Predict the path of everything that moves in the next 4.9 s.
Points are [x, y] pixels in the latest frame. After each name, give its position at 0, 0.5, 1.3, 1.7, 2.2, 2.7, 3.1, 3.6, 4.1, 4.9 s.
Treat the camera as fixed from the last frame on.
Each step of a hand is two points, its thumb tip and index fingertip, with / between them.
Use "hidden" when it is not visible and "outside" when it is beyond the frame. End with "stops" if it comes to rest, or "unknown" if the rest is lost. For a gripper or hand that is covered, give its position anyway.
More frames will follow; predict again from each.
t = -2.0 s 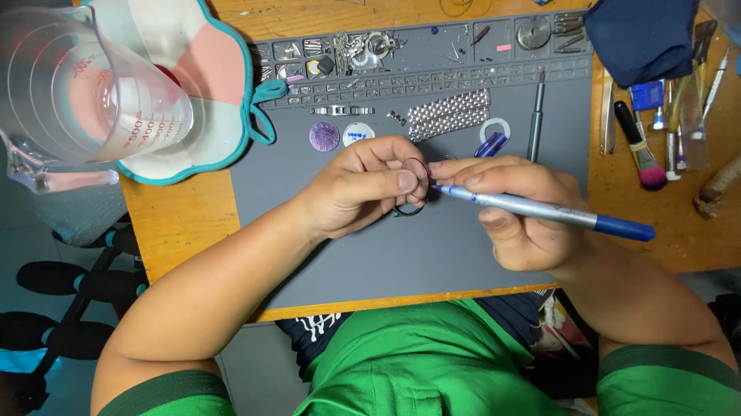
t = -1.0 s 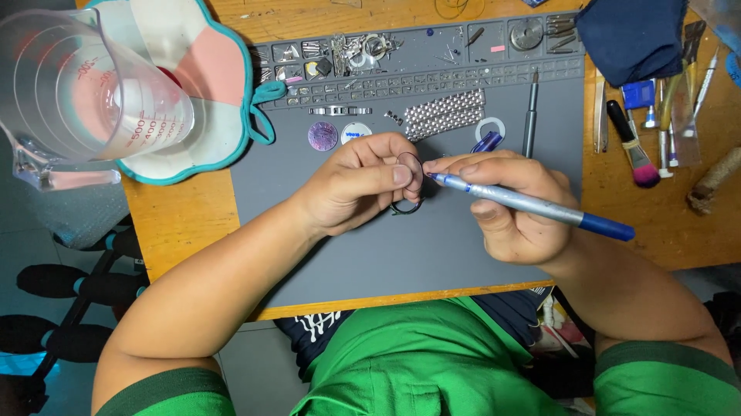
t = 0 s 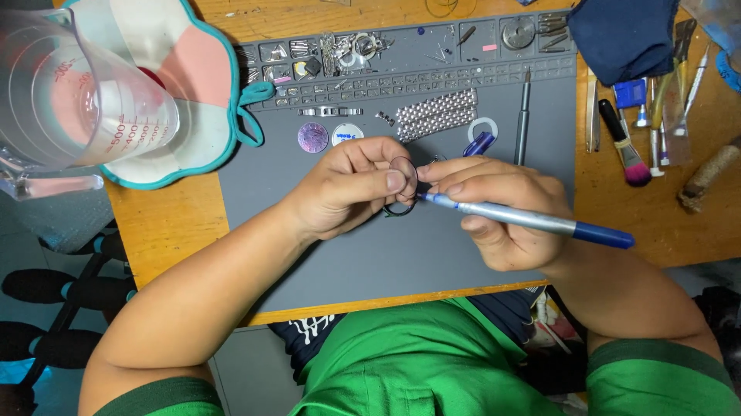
blue and silver marker pen: [524, 218] [545, 206] [530, 204] [532, 204] [543, 209] [528, 203] [522, 212] [523, 210] [539, 206] [524, 207]
left hand: [399, 181]/[404, 177] [399, 184]/[405, 175] [400, 182]/[405, 173] [402, 180]/[405, 173] [397, 173]/[403, 169] [399, 181]/[401, 174] [399, 180]/[404, 171] [400, 178]/[404, 173] [406, 186]/[418, 164] [401, 181]/[403, 173]
right hand: [472, 220]/[456, 193] [491, 206]/[482, 179] [474, 204]/[459, 183] [477, 206]/[464, 181] [483, 209]/[467, 185] [480, 202]/[468, 178] [471, 207]/[456, 189] [473, 209]/[458, 188] [489, 202]/[475, 180] [475, 203]/[462, 182]

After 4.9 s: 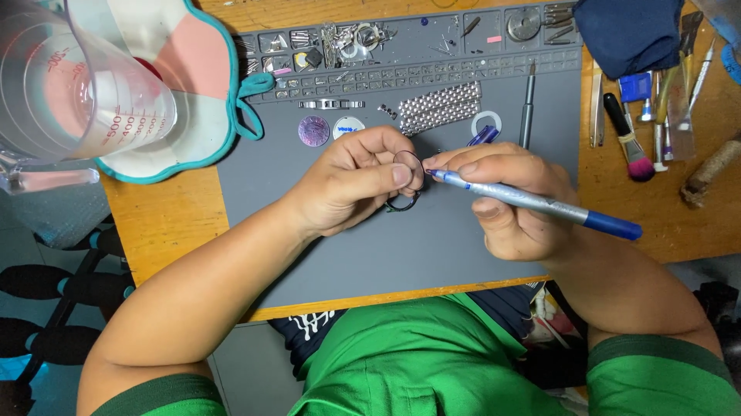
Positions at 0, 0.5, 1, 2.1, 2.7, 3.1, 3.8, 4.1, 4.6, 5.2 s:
blue and silver marker pen: [534, 202] [537, 206] [566, 200] [556, 196] [543, 195] [551, 193] [546, 181] [534, 176] [533, 182] [549, 191]
clear round watch crystal: [409, 171] [406, 168] [401, 156] [396, 137] [405, 148] [404, 153] [404, 158] [402, 155] [403, 157] [409, 156]
left hand: [406, 176]/[409, 167] [403, 172]/[408, 164] [400, 163]/[396, 154] [379, 161]/[390, 141] [403, 156]/[394, 107] [413, 160]/[410, 150] [408, 161]/[402, 129] [405, 156]/[397, 143] [409, 158]/[412, 146] [408, 155]/[407, 143]
right hand: [483, 197]/[469, 176] [480, 207]/[464, 185] [509, 198]/[500, 174] [501, 192]/[495, 161] [496, 180]/[481, 154] [500, 172]/[485, 151] [507, 159]/[489, 136] [503, 165]/[488, 136] [500, 167]/[491, 133] [512, 168]/[502, 141]

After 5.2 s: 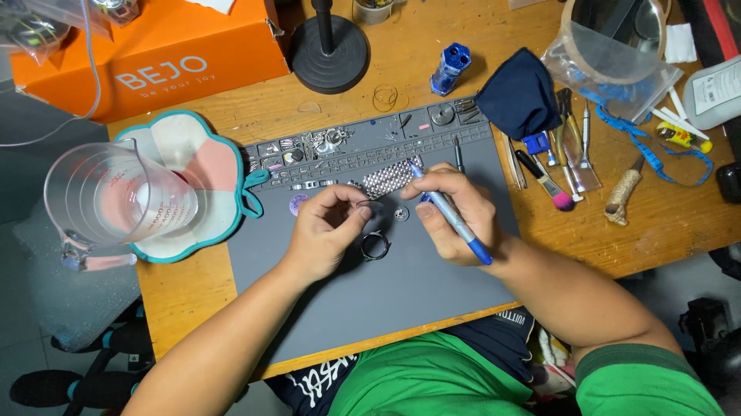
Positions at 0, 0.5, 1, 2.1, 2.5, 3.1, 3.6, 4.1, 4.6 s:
blue and silver marker pen: [450, 214] [453, 208] [449, 215] [447, 205] [458, 200] [457, 210] [453, 211] [462, 204] [421, 229]
clear round watch crystal: [369, 210] [366, 213] [364, 215] [369, 212] [378, 223] [377, 226] [377, 228] [357, 202] [374, 231]
left hand: [369, 210]/[367, 201] [365, 215]/[367, 205] [361, 216]/[363, 208] [366, 215]/[371, 205] [374, 225]/[380, 215] [371, 228]/[382, 218] [372, 229]/[381, 220] [357, 206]/[355, 197] [366, 225]/[374, 227]
right hand: [424, 203]/[414, 187] [420, 195]/[412, 181] [418, 203]/[411, 189] [413, 203]/[402, 194] [423, 204]/[409, 196] [415, 216]/[407, 209] [412, 218]/[402, 209] [426, 201]/[414, 189] [386, 233]/[397, 220]

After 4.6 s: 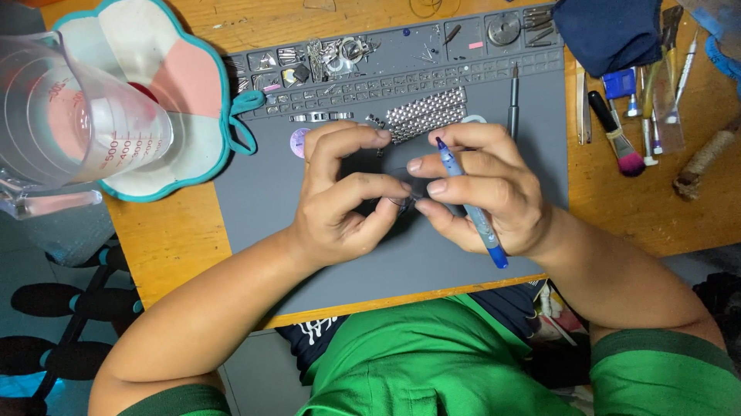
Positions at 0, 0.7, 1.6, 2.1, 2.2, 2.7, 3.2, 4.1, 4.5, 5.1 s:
blue and silver marker pen: [471, 202] [504, 124] [473, 179] [530, 157] [521, 157] [476, 184] [570, 141] [559, 175] hidden hidden
blue pen cap: hidden [467, 152] [416, 175] [402, 166] [402, 167] [413, 186] [515, 150] [549, 125] hidden hidden
clear round watch crystal: [405, 198] [403, 177] [378, 180] [367, 173] [367, 174] [378, 194] [364, 155] [371, 143] [389, 162] [436, 137]
left hand: [395, 188]/[404, 191] [398, 179]/[399, 173] [371, 187]/[377, 179] [358, 178]/[361, 173] [359, 179]/[362, 175] [371, 200]/[382, 187] [360, 158]/[366, 150] [365, 147]/[369, 135] [388, 169]/[381, 158] [401, 232]/[382, 173]
right hand: [420, 199]/[442, 188] [468, 137]/[491, 96] [411, 186]/[436, 153] [508, 126]/[463, 140] [499, 125]/[453, 147] [456, 163]/[409, 160] [540, 111]/[537, 152] [530, 156]/[543, 136] [462, 186]/[485, 91] [434, 145]/[462, 84]

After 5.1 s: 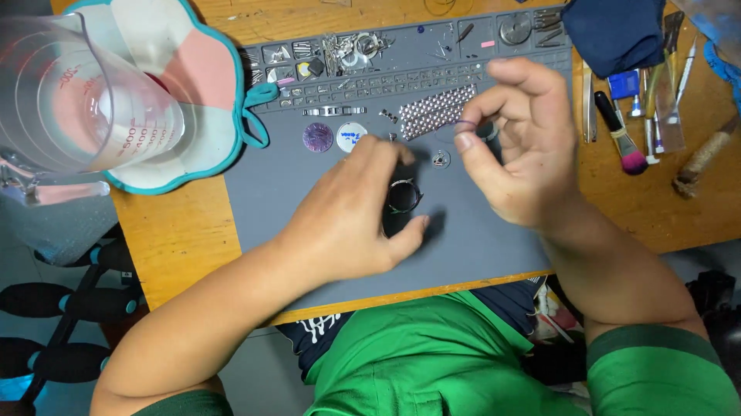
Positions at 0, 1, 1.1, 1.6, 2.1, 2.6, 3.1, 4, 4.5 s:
clear round watch crystal: [462, 129] [451, 142] [449, 146] [432, 142] [432, 145] [434, 148] [435, 150] [421, 142] [423, 151]
metal watch case: [403, 196] [408, 132] [408, 140] [414, 140] [428, 147] [431, 149] [433, 151] [420, 143] [422, 151]
left hand: [423, 225]/[404, 166] [405, 145]/[400, 128] [402, 144]/[403, 129] [404, 151]/[411, 132] [411, 154]/[422, 137] [412, 157]/[427, 137] [419, 168]/[431, 133] [414, 163]/[415, 128] [416, 169]/[419, 136]
right hand: [459, 138]/[492, 77] [456, 144]/[478, 85] [451, 145]/[472, 87] [442, 145]/[461, 87] [439, 149]/[456, 88] [439, 151]/[454, 93] [438, 154]/[456, 97] [431, 164]/[433, 156] [428, 168]/[437, 168]

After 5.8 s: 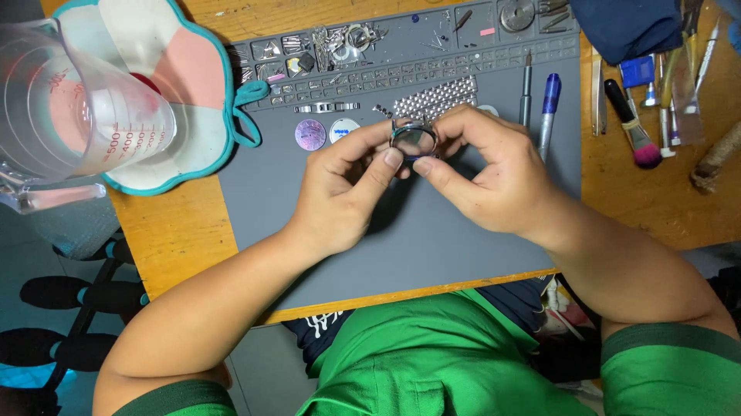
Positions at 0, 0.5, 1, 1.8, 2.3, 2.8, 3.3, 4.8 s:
clear round watch crystal: [413, 141] [414, 156] [399, 135] [381, 141] [395, 144] [407, 158] [411, 172] [416, 150]
metal watch case: [413, 141] [414, 158] [399, 137] [381, 142] [395, 145] [407, 159] [411, 174] [416, 150]
left hand: [394, 155]/[408, 127] [395, 164]/[398, 146] [380, 144]/[383, 130] [357, 136]/[371, 126] [372, 145]/[381, 131] [400, 173]/[405, 157] [405, 179]/[413, 172] [401, 168]/[403, 145]
right hand: [422, 163]/[427, 145] [420, 160]/[435, 150] [450, 203]/[493, 134] outside outside [425, 158]/[420, 145] [429, 165]/[427, 162] [426, 164]/[428, 129]

